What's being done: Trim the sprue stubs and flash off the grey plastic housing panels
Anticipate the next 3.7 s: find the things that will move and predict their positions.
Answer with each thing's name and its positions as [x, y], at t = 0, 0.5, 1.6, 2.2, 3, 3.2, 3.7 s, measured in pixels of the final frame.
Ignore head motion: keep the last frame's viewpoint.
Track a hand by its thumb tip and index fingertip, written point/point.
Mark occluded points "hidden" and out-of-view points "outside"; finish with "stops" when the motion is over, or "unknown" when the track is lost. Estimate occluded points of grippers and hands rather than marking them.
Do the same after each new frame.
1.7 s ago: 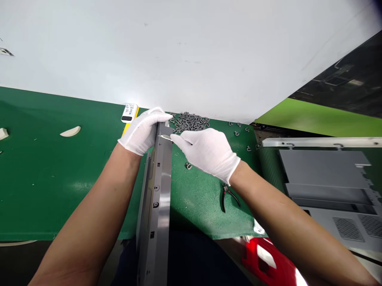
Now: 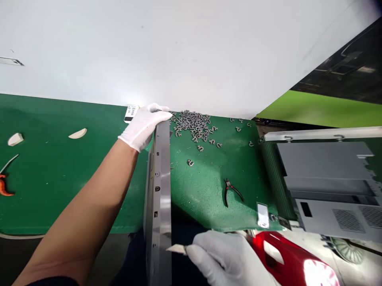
craft knife with pale handle: [186, 250] [175, 257] [174, 260] [175, 262] [176, 267] stops
right hand: [189, 243]/[214, 268] [180, 254]/[199, 272] [177, 257]/[201, 272] [176, 261]/[201, 275] [176, 267]/[203, 276] [175, 269]/[203, 277] [174, 274]/[201, 277]

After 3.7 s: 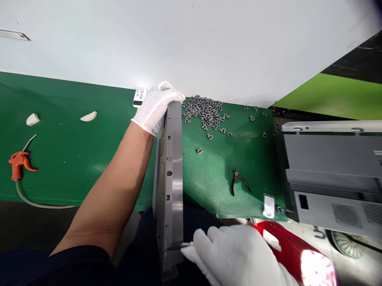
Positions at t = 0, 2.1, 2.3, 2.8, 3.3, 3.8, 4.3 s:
grey plastic housing panel: [169, 184] [192, 172] [182, 172] [181, 171] [183, 173] [184, 172] [188, 172]
craft knife with pale handle: [187, 245] [212, 143] [201, 142] [198, 115] [195, 114] [194, 122] [218, 177]
left hand: [185, 100]/[174, 98] [153, 91]/[162, 102] [190, 88]/[183, 105] [191, 91]/[181, 104] [191, 93]/[184, 105] [191, 93]/[182, 104] [201, 111]/[196, 101]
right hand: [185, 249]/[211, 255] [186, 152]/[206, 158] [201, 138]/[201, 158] [196, 110]/[209, 126] [191, 110]/[206, 127] [191, 117]/[210, 132] [218, 168]/[237, 190]

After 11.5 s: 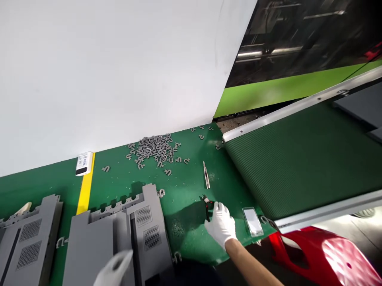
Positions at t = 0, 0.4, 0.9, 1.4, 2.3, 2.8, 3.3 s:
grey plastic housing panel: [119, 242] [115, 241] [119, 235] [118, 234] [125, 234] stops
dark-handled flush cutters: [208, 207] [211, 233] [211, 245] [202, 247] [186, 221] [186, 220] [184, 217]
left hand: [135, 242]/[133, 242] [182, 270]/[174, 247] [179, 211]/[166, 213] [181, 238]/[174, 238] [181, 206]/[181, 207] stops
right hand: [210, 217]/[214, 202] [211, 244]/[208, 237] [209, 259]/[206, 251] [206, 263]/[202, 257] [192, 232]/[189, 225] [191, 228]/[188, 223] [185, 222]/[187, 221]

